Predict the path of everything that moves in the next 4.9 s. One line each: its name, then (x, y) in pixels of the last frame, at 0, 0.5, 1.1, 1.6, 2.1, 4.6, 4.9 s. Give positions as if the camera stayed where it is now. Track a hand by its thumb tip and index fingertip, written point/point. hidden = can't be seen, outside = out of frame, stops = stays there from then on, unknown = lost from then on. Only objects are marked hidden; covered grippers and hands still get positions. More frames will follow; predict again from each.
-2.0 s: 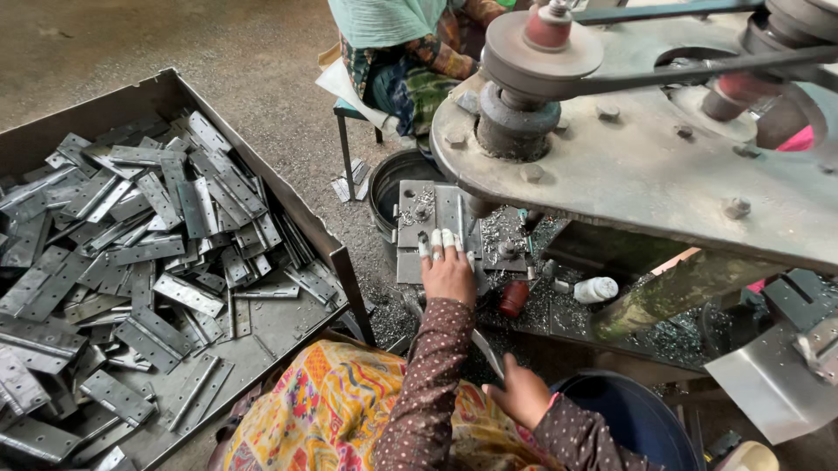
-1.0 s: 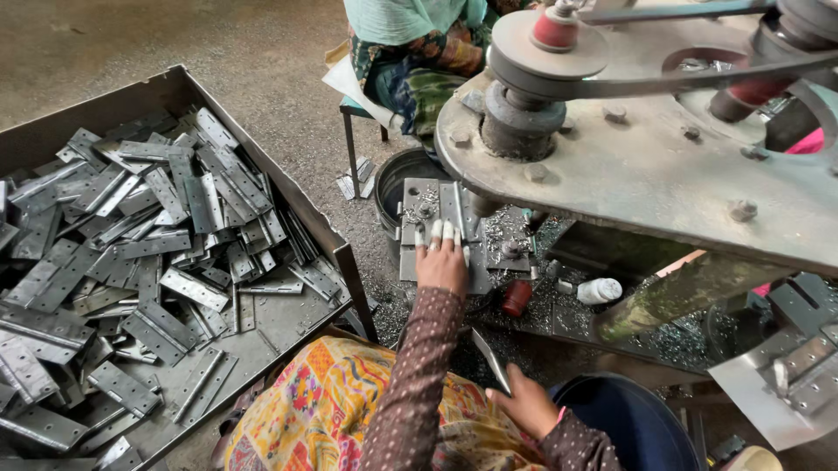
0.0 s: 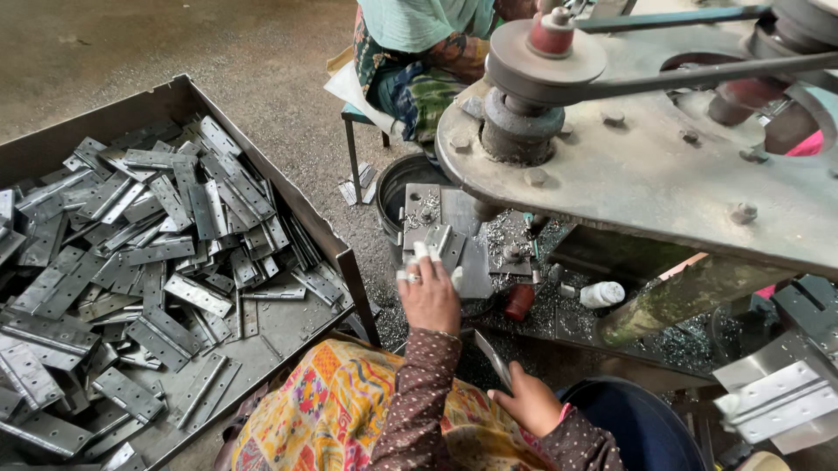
steel butt hinge: (443, 249) (464, 259) (461, 244) (457, 229) (460, 219) stops
steel butt hinge: (275, 293) (275, 293) (275, 293) (275, 293) (275, 293) (272, 269) (267, 271)
metal drill press lever: (494, 360) (494, 370) (491, 379) (488, 363) (490, 360) hidden (534, 352)
left hand: (441, 281)/(434, 262) (465, 294)/(459, 280) (463, 277)/(458, 266) (461, 269)/(455, 257) (458, 265)/(454, 255) (291, 267)/(272, 257) (281, 271)/(276, 270)

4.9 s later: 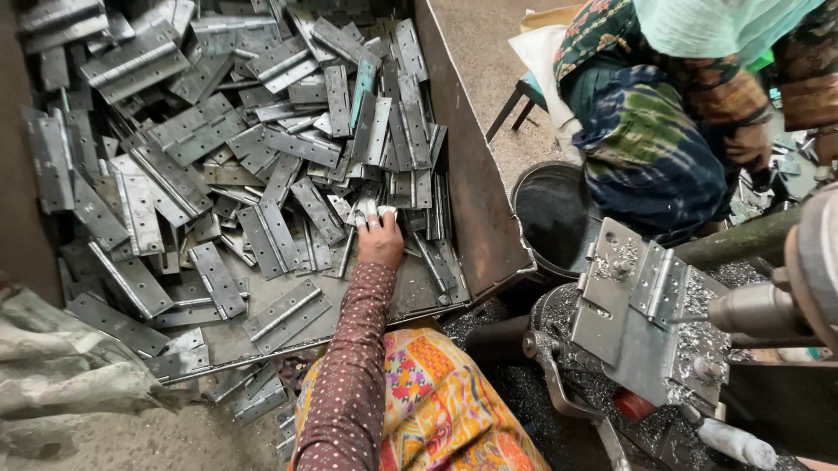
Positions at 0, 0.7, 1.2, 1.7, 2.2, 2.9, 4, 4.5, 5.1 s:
steel butt hinge: (376, 215) (467, 325) (647, 370) (652, 354) (640, 326) (645, 308) (654, 415) (614, 320) (640, 343)
metal drill press lever: (611, 442) (578, 435) (569, 442) (543, 432) (543, 440) (554, 435) (584, 458) (596, 445) (546, 436)
left hand: (392, 225)/(387, 220) (430, 332)/(428, 314) (614, 400)/(623, 366) (607, 383)/(607, 355) (602, 358)/(599, 341) (606, 342)/(604, 329) (637, 412)/(647, 402) (598, 349)/(583, 314) (610, 367)/(610, 341)
right hand: (571, 445)/(598, 446) outside/(593, 470) outside/(586, 463) (530, 462)/(556, 449) (532, 461)/(559, 446) (544, 467)/(575, 452) (603, 467)/(614, 451) outside (533, 458)/(559, 442)

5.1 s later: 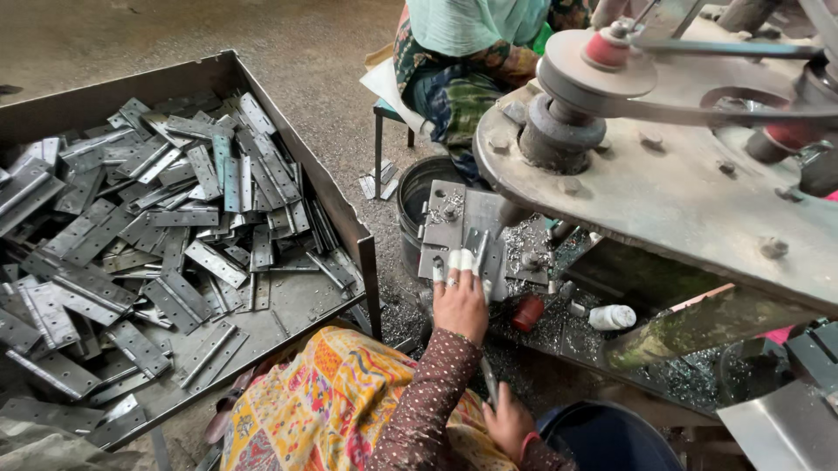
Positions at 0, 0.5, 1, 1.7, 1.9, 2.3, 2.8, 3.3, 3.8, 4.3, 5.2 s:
steel butt hinge: (481, 258) (480, 242) (480, 238) (482, 219) stops
metal drill press lever: (490, 381) (495, 365) (495, 368) (495, 372) (493, 380) (511, 367) (495, 355) (479, 345) stops
bunch of steel hinges: hidden hidden hidden hidden hidden hidden (266, 195) (266, 195) (269, 199) (260, 260) (288, 324)
left hand: (473, 286)/(469, 268) (476, 279)/(471, 270) (475, 272)/(470, 253) (478, 253)/(476, 247) (478, 255)/(476, 247) (438, 310)/(441, 281) (308, 324)/(296, 318) (309, 227)/(283, 203) (306, 204)/(301, 174) (301, 288)/(298, 271) (244, 190)/(218, 170)
right hand: (480, 401)/(498, 380) (490, 398)/(510, 383) (492, 399)/(514, 375) (493, 406)/(515, 380) (484, 398)/(501, 382) (507, 401)/(527, 370) (322, 254)/(324, 237) (357, 193)/(372, 184) (352, 200)/(365, 195) stops

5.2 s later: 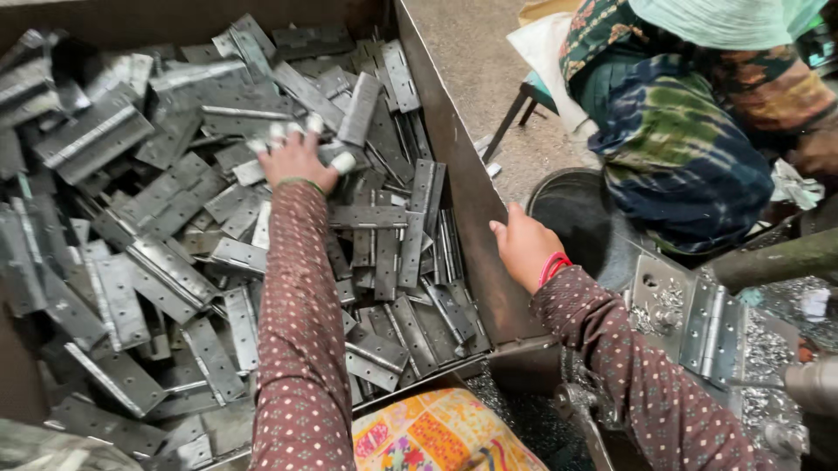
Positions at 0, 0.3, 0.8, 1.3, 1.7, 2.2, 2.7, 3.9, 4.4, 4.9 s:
steel butt hinge: hidden hidden (399, 318) (398, 310) (391, 309) (380, 354) (436, 394) (701, 385) (693, 364) (708, 343)
metal drill press lever: (594, 442) (594, 442) (594, 442) (594, 442) (594, 442) (594, 442) (594, 442) (601, 461) (601, 469) (599, 470)
bunch of steel hinges: (295, 154) (339, 204) (395, 367) (385, 360) (422, 370) stops
left hand: (339, 167)/(309, 131) (368, 218)/(340, 181) (425, 346)/(417, 318) (391, 344)/(393, 317) (389, 319)/(389, 310) (374, 367)/(364, 352) (433, 434)/(422, 406) (662, 450)/(663, 421) (663, 418)/(661, 389) (672, 400)/(673, 367)
right hand: (492, 225)/(509, 218) (493, 226)/(508, 217) (498, 217)/(515, 211) (493, 212)/(511, 203) (493, 214)/(510, 204) (486, 232)/(505, 216) outside outside outside outside

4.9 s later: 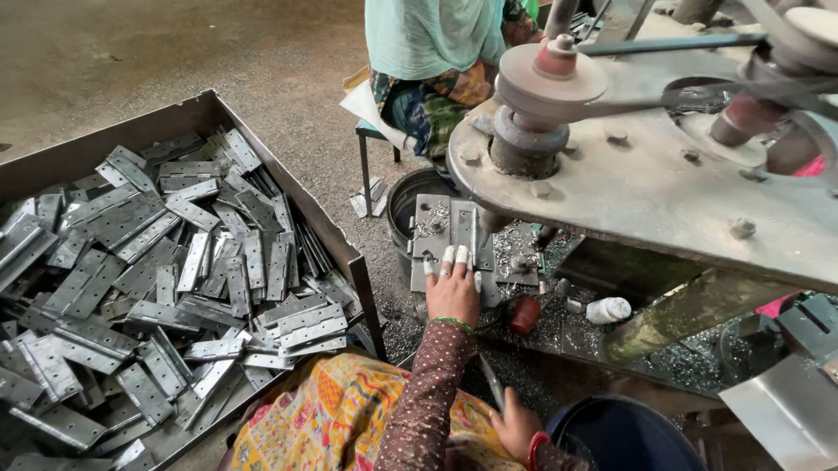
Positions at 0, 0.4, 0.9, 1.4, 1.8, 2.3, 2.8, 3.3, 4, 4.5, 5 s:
steel butt hinge: (473, 238) (471, 226) (477, 265) (472, 279) (448, 282) (472, 264) (468, 249) (475, 237) (472, 225) stops
tarnished steel butt hinge: hidden hidden hidden hidden hidden hidden hidden hidden hidden (284, 311) (303, 316)
metal drill press lever: (492, 382) (496, 383) (502, 359) (500, 368) (496, 360) (497, 380) (496, 365) (503, 365) (502, 379) (514, 367) (528, 375)
left hand: (467, 282)/(465, 263) (464, 261)/(464, 258) (471, 314)/(471, 299) (485, 291)/(477, 290) (468, 304)/(442, 279) (472, 283)/(464, 265) (471, 277)/(463, 261) (474, 273)/(470, 261) (470, 261)/(468, 251) (375, 303)/(365, 284) (307, 328)/(312, 317)
right hand: (490, 411)/(504, 396) (495, 411)/(511, 387) (512, 375)/(523, 357) (510, 371)/(517, 360) (511, 375)/(517, 363) (494, 407)/(511, 384) (498, 399)/(517, 382) (501, 397)/(523, 382) (499, 408)/(518, 392) (513, 400)/(527, 388) (521, 405)/(535, 388)

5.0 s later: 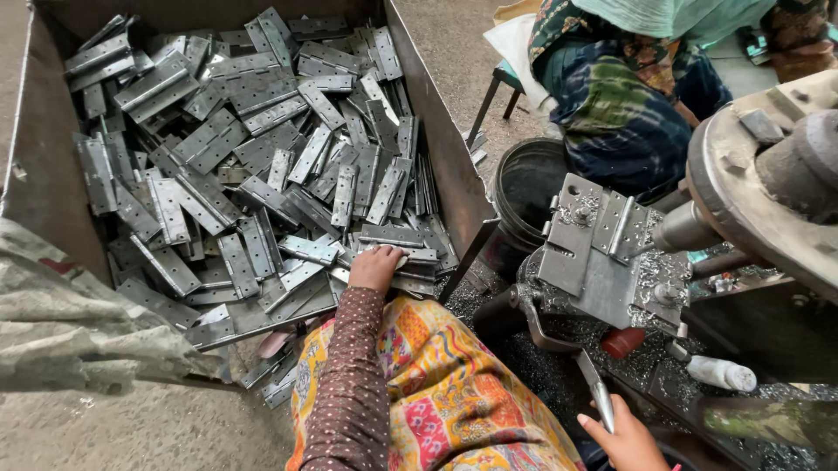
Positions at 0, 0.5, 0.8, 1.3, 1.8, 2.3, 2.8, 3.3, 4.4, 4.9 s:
tarnished steel butt hinge: (393, 249) (410, 250) (568, 252) (611, 275) (614, 267) (616, 250) (621, 236) (616, 219) (621, 304) (581, 278)
metal drill press lever: (596, 390) (584, 383) (579, 377) (570, 372) (559, 379) (555, 380) (553, 380) (554, 380) (581, 364) (580, 371)
left hand: (391, 261)/(399, 251) (391, 258)/(377, 244) (540, 279)/(546, 251) (589, 313)/(586, 283) (592, 302)/(587, 279) (582, 298)/(580, 281) (591, 276)/(589, 259) (585, 251)/(582, 246) (579, 330)/(588, 303) (616, 283)/(619, 271)
right hand: (581, 416)/(598, 404) (571, 413)/(593, 400) (566, 407)/(592, 387) (558, 400)/(588, 383) (547, 408)/(579, 387) (541, 407)/(569, 390) (543, 405)/(563, 395) (542, 404)/(569, 383) (591, 385)/(612, 371) (588, 390)/(605, 377)

